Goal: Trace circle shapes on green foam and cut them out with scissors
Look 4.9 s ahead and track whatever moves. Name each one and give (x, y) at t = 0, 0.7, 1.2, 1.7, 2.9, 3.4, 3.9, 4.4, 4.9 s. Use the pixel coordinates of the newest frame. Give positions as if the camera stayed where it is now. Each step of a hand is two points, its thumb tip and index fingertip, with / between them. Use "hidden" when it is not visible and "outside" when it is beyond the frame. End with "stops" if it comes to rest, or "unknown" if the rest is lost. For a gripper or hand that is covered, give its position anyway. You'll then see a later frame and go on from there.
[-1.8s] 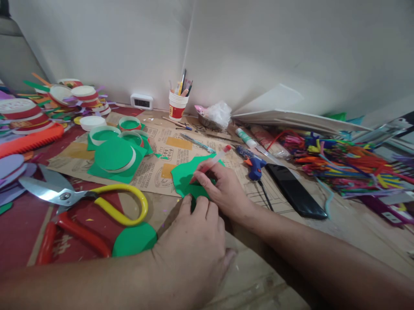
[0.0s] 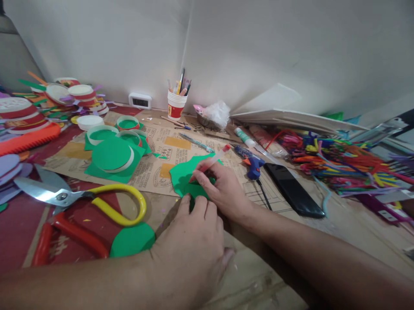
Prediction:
translucent pen with red cap: (210, 164) (211, 164) (212, 162) (211, 163) (219, 156) (219, 156) stops
left hand: (233, 245)/(214, 217) (234, 245)/(214, 217) (233, 245)/(214, 217) (235, 246)/(214, 216) (231, 241)/(210, 218) (197, 212)/(206, 202) (195, 216)/(200, 211) (205, 229)/(203, 214) (208, 226)/(205, 212)
right hand: (195, 171)/(197, 174) (196, 170)/(198, 174) (196, 169)/(199, 173) (196, 170)/(198, 175) (204, 160)/(205, 166) (203, 161)/(205, 167) (202, 161)/(203, 167) (202, 162)/(203, 169) (201, 165)/(202, 169)

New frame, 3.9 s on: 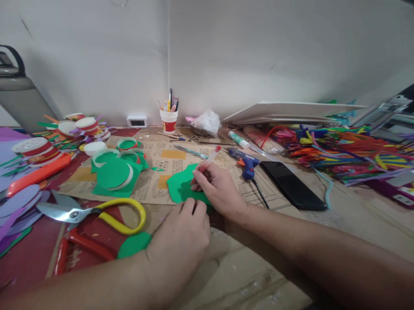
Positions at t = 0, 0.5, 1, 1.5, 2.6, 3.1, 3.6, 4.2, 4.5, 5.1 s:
left hand: (193, 223)/(198, 218) (203, 234)/(202, 220) (206, 231)/(203, 217) (205, 230)/(202, 218) (205, 230)/(200, 218) (202, 228)/(203, 211) stops
right hand: (193, 170)/(195, 176) (192, 171)/(195, 177) (191, 174)/(194, 177) (191, 175)/(193, 179) (190, 175)/(194, 178) (191, 175)/(193, 180) (190, 177)/(191, 183) stops

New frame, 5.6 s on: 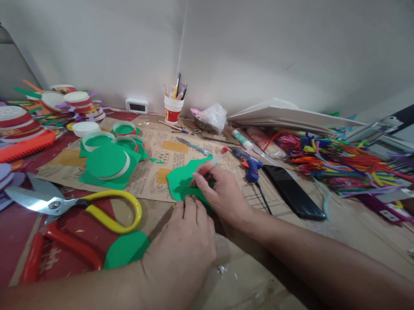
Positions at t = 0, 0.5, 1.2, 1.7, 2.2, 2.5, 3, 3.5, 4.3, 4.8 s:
translucent pen with red cap: (208, 166) (209, 166) (208, 167) (208, 167) (209, 166) (212, 165) (209, 167) (210, 167) (224, 159) (222, 167)
right hand: (196, 174)/(196, 180) (195, 174)/(195, 180) (195, 174)/(195, 180) (195, 174)/(194, 180) (196, 174)/(196, 180) (197, 172)/(197, 179) (197, 174)/(196, 181) (197, 174)/(197, 180) (210, 165)/(209, 171) (204, 171)/(203, 177)

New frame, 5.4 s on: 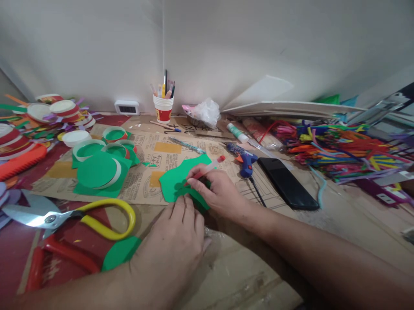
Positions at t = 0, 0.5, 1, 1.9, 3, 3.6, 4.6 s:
right hand: (188, 179)/(189, 185) (188, 180)/(188, 186) (188, 180)/(188, 185) (190, 179)/(191, 185) (192, 178)/(193, 185) (194, 178)/(196, 185) (197, 178)/(199, 185)

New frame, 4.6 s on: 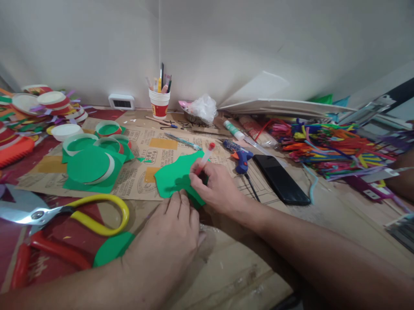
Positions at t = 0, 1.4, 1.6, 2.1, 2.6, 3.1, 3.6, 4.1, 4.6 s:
translucent pen with red cap: (202, 164) (203, 165) (211, 160) (211, 167) stops
right hand: (193, 174)/(194, 181) (186, 172)/(188, 179) (195, 165)/(193, 170) (195, 176)/(196, 181) (193, 178)/(195, 184) stops

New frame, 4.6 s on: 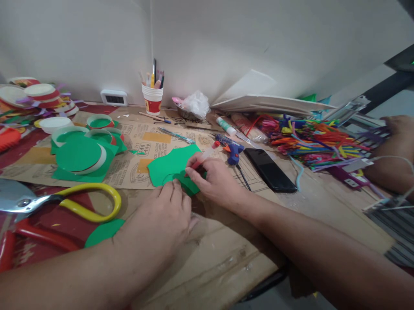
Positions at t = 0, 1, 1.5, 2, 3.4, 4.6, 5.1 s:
right hand: (186, 168)/(188, 174) (189, 169)/(191, 176) (189, 170)/(192, 178) (190, 170)/(195, 179) (192, 173)/(195, 181) (192, 177)/(194, 185) (191, 179)/(194, 187)

